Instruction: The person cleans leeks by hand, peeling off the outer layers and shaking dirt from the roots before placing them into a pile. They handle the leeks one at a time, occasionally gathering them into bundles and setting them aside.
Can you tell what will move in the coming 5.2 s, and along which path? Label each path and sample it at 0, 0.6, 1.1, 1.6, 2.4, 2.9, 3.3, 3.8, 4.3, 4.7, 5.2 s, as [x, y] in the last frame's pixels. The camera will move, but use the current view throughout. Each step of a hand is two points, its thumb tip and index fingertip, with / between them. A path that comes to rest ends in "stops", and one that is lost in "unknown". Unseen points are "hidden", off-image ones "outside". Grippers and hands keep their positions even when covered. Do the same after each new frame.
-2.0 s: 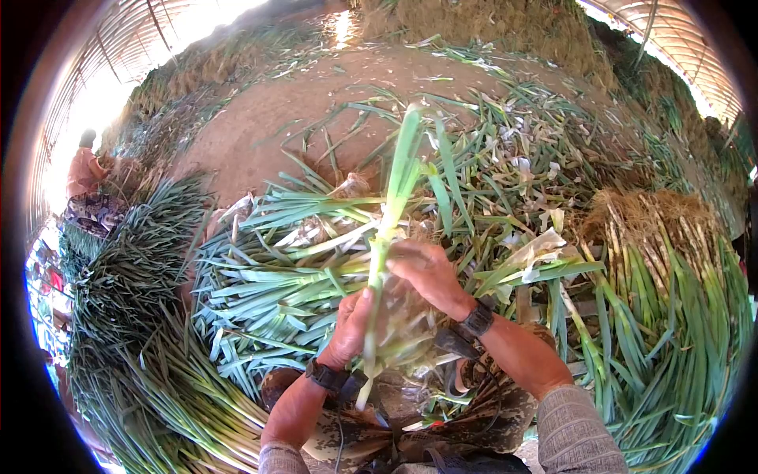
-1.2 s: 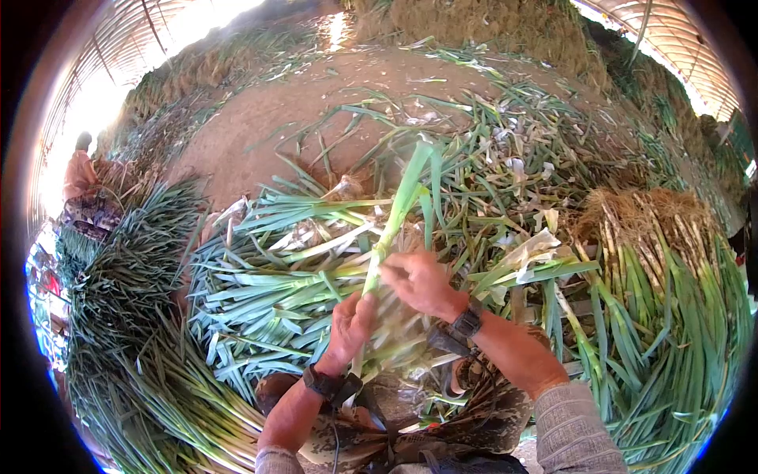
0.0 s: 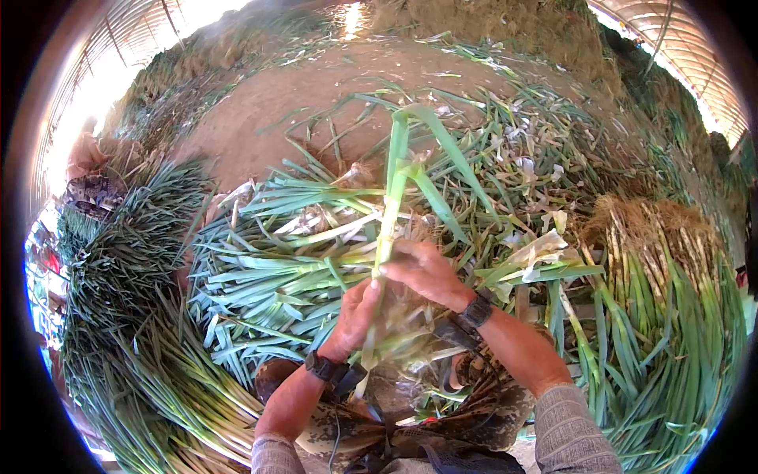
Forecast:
single leek: [386, 237] [380, 249] [385, 251] [333, 263] [225, 287] [275, 293] [306, 280] [324, 294] [346, 258] [345, 278] [160, 343]
left hand: [372, 278]/[389, 291] [361, 276]/[378, 298] [363, 274]/[383, 303] [342, 244]/[352, 246] [172, 280]/[190, 287] [225, 252]/[243, 273] [295, 243]/[304, 262] [286, 236]/[296, 245] [348, 254]/[356, 248] [354, 337]/[347, 305] [167, 353]/[172, 340]
right hand: [385, 265]/[379, 256] [389, 276]/[379, 265] [383, 278]/[375, 272] [381, 284]/[382, 280] [529, 233]/[535, 230] [340, 338]/[346, 322] [347, 345]/[354, 334] [388, 386]/[396, 395] [377, 377]/[379, 352] [384, 366]/[378, 344] [336, 379]/[339, 374]

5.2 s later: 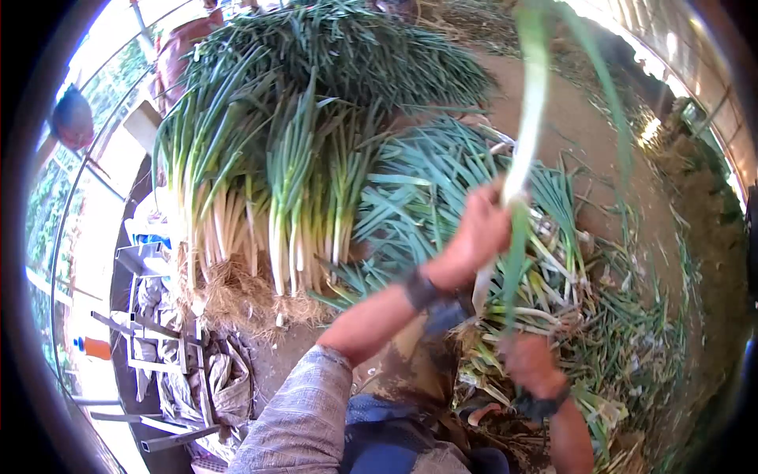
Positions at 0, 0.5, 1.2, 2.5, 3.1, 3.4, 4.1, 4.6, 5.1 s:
small bunch of leeks: hidden hidden hidden hidden hidden hidden [523, 305] [511, 361] [517, 311]
left hand: [522, 194]/[523, 191] [334, 175]/[315, 167] [579, 284]/[579, 280] [580, 303]/[574, 303] [586, 304]/[582, 314] [603, 307]/[608, 339] [559, 220]/[578, 234] [554, 233]/[558, 252] [565, 247]/[567, 262]
right hand: [514, 344]/[517, 343] [559, 338]/[554, 332] [672, 393]/[684, 355] [669, 322]/[669, 304] [580, 333]/[617, 296] [579, 332]/[604, 316] [539, 314]/[539, 306] [518, 367]/[513, 360] [530, 332]/[530, 321]

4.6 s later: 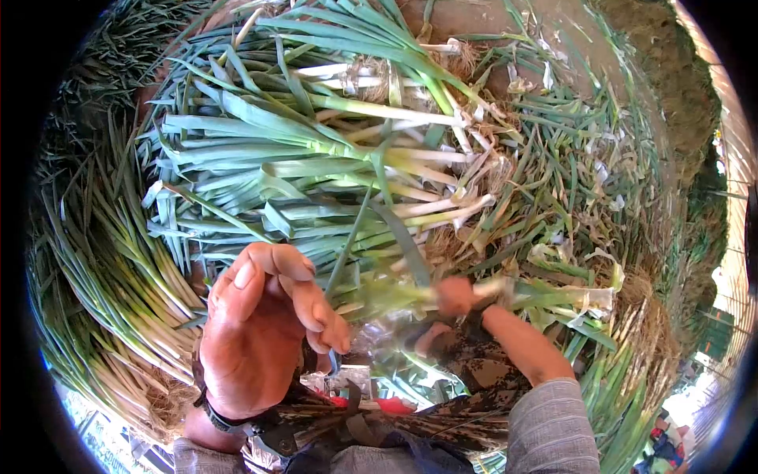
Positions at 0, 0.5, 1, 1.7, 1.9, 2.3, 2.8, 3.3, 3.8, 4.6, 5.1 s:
small bunch of leeks: [426, 294] [400, 213] [490, 232] hidden [694, 421] [720, 367] [313, 230] [307, 161] [288, 315] [356, 181] [350, 170]
left hand: [234, 257]/[301, 263] [300, 258]/[351, 263] [377, 297]/[408, 301] [656, 386]/[689, 344] [623, 342]/[637, 321] [415, 259]/[373, 209] [402, 139]/[385, 124] [324, 108]/[333, 112] [314, 110]/[349, 122] [295, 112]/[338, 102] [351, 138]/[348, 125]
right hand: [441, 294]/[431, 285] [435, 230]/[428, 212] [579, 255]/[574, 233] unknown

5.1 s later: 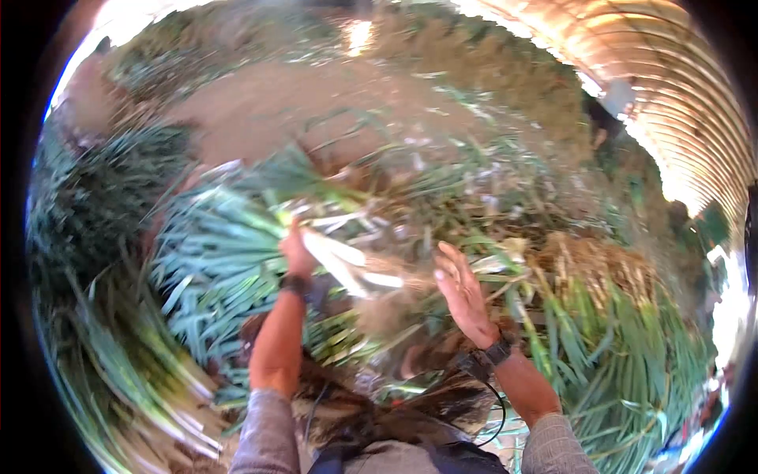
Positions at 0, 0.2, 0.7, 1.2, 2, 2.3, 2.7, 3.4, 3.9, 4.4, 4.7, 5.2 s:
small bunch of leeks: [306, 237] [298, 235] [313, 259] [323, 271] [318, 268] [338, 289] [347, 303] [356, 291] [155, 335] [141, 397] hidden hidden
left hand: [302, 223]/[299, 219] [300, 220]/[308, 224] [324, 255]/[330, 261] [337, 265]/[338, 274] [346, 296]/[350, 301] [362, 324]/[352, 317] [364, 340]/[351, 331] [372, 351]/[365, 334] [183, 382]/[165, 358] [165, 434]/[159, 434] [150, 375]/[146, 375] [266, 251]/[272, 250]
right hand: [433, 276]/[436, 252] [372, 283]/[366, 284] [349, 293]/[346, 287] [347, 309]/[363, 284] [352, 341]/[356, 317] [364, 268]/[373, 273] [353, 277]/[360, 266] [375, 279]/[355, 283] [217, 373]/[187, 316] [393, 320]/[388, 312] [404, 305]/[405, 299] [353, 311]/[350, 304]

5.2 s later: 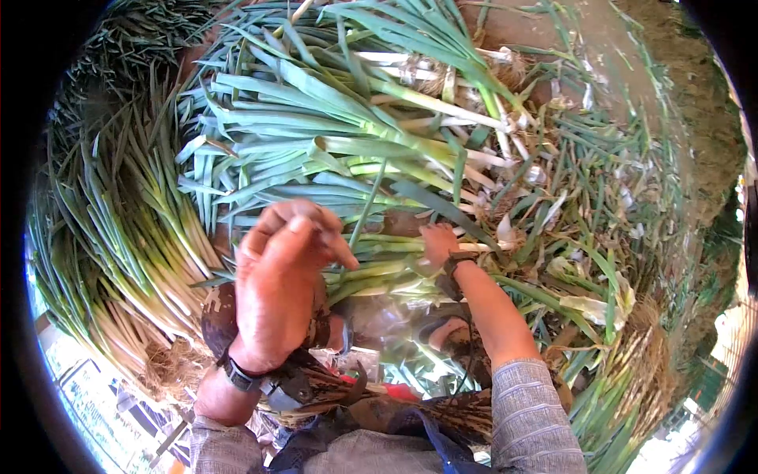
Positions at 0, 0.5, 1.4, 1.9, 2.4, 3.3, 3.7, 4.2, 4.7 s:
small bunch of leeks: [391, 246] [408, 275] [685, 323] [242, 231] [315, 103] [322, 122] [389, 241] [366, 235] [392, 240]
left hand: [299, 219]/[317, 213] [364, 239]/[375, 246] [528, 303]/[517, 221] [341, 129]/[376, 118] [299, 64]/[315, 76] [313, 94]/[322, 99] [415, 218]/[442, 216] [411, 278]/[422, 267] [403, 282]/[417, 281]
right hand: [422, 246]/[423, 232] [429, 287]/[432, 272] [586, 280]/[585, 267] [423, 346]/[437, 279] [622, 408]/[628, 393] [652, 370]/[677, 350] [382, 377]/[395, 323] [404, 342]/[412, 313] [433, 324]/[441, 302]

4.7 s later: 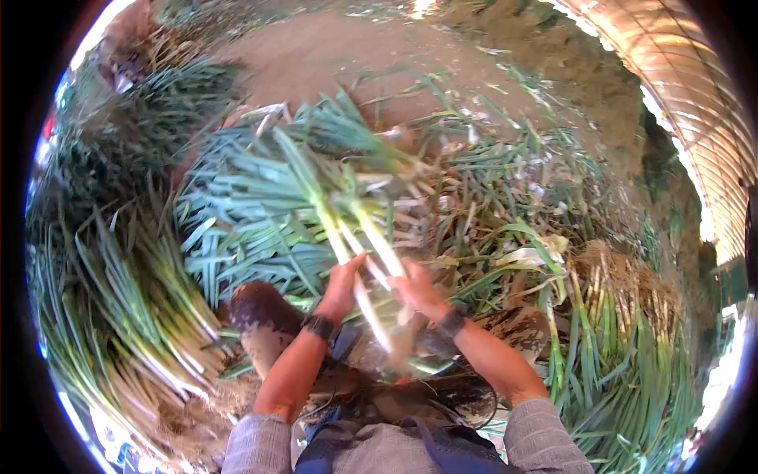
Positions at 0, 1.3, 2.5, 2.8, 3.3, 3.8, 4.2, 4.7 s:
small bunch of leeks: [347, 231] [428, 278] [137, 318] hidden hidden hidden hidden hidden
small bunch of leeks: hidden hidden [355, 304] [355, 304] [364, 326] [376, 295] [372, 300] [375, 310]
left hand: [359, 251]/[370, 256] [392, 352]/[386, 315] [154, 338]/[148, 340] [186, 220]/[195, 201] [301, 195]/[308, 196] [324, 207]/[330, 212] [343, 209]/[347, 215] [353, 212]/[358, 219]
right hand: [388, 276]/[390, 268] [427, 272]/[415, 272] [436, 292]/[440, 287] [396, 281]/[394, 278] [398, 328]/[393, 323] [395, 291]/[394, 287] [397, 300]/[392, 295] [400, 322]/[398, 320]

